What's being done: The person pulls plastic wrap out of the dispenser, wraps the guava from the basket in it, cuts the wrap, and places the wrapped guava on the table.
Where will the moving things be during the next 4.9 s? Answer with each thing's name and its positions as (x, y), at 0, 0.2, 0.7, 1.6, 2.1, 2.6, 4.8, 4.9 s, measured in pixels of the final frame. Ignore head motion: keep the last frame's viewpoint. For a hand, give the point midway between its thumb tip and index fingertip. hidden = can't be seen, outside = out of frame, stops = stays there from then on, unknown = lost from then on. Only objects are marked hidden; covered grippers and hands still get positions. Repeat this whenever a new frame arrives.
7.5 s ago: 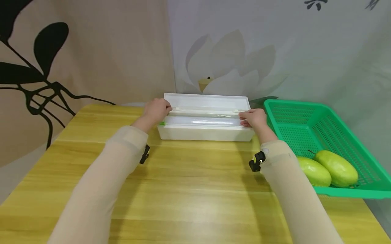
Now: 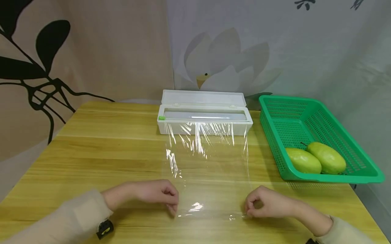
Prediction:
green guava: (302, 161) (302, 161) (302, 161) (302, 161) (302, 161) (302, 161) (270, 131) (260, 136)
left hand: (174, 206) (174, 211) (178, 197) (172, 199) stops
right hand: (248, 214) (247, 217) (237, 194) (248, 202) (282, 170) (295, 152) (275, 125) (263, 128)

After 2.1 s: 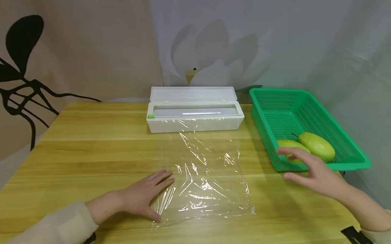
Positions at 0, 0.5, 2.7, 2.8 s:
green guava: (293, 149) (293, 149) (261, 125) (251, 130)
right hand: (274, 164) (287, 145) (265, 119) (254, 122)

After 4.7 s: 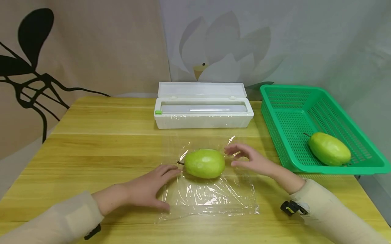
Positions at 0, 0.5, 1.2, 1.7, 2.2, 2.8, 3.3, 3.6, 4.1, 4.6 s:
clear plastic wrap sheet: (208, 180) (208, 180) (207, 169) (206, 166) (207, 160) (206, 155) (204, 149) (205, 148) (204, 147) (202, 146)
green guava: (205, 164) (205, 164) (205, 164) (205, 164) (205, 164) (205, 164) (205, 164) (205, 164) (205, 164) (201, 156)
left hand: (174, 188) (169, 206) (163, 209) (159, 202) (159, 192) (161, 173) (165, 150) (164, 144) (166, 144) (167, 138)
right hand: (223, 157) (242, 195) (248, 205) (253, 198) (255, 187) (252, 169) (246, 155) (244, 149) (241, 145) (214, 158)

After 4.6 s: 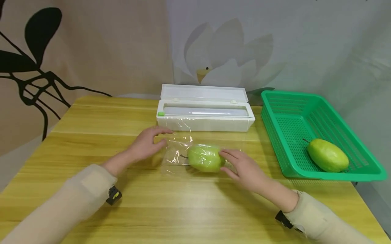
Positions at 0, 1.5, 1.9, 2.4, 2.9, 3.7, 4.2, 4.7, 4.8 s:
clear plastic wrap sheet: (205, 148) (207, 139) (208, 138) (207, 133) (206, 131) (209, 133) (201, 130) stops
green guava: (206, 158) (206, 147) (207, 142) (205, 135) (205, 132) (207, 133) (201, 131) stops
left hand: (169, 139) (197, 148) (194, 141) (193, 135) (191, 133) (187, 131) (158, 111) (160, 113) (160, 113)
right hand: (216, 161) (212, 149) (212, 143) (212, 138) (213, 133) (213, 134) (207, 115) (177, 110) (171, 109)

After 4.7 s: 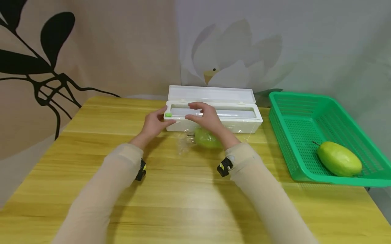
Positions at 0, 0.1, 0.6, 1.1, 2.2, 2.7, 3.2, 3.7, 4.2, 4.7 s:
small green cutter slider: (168, 115) (168, 115) (168, 115) (168, 116) (172, 115) (180, 116) (186, 116) (196, 116) (207, 117) (213, 117)
right hand: (184, 111) (178, 110) (167, 114) (166, 116) (170, 116) (177, 116) (185, 116) (194, 117) (206, 117) (211, 117)

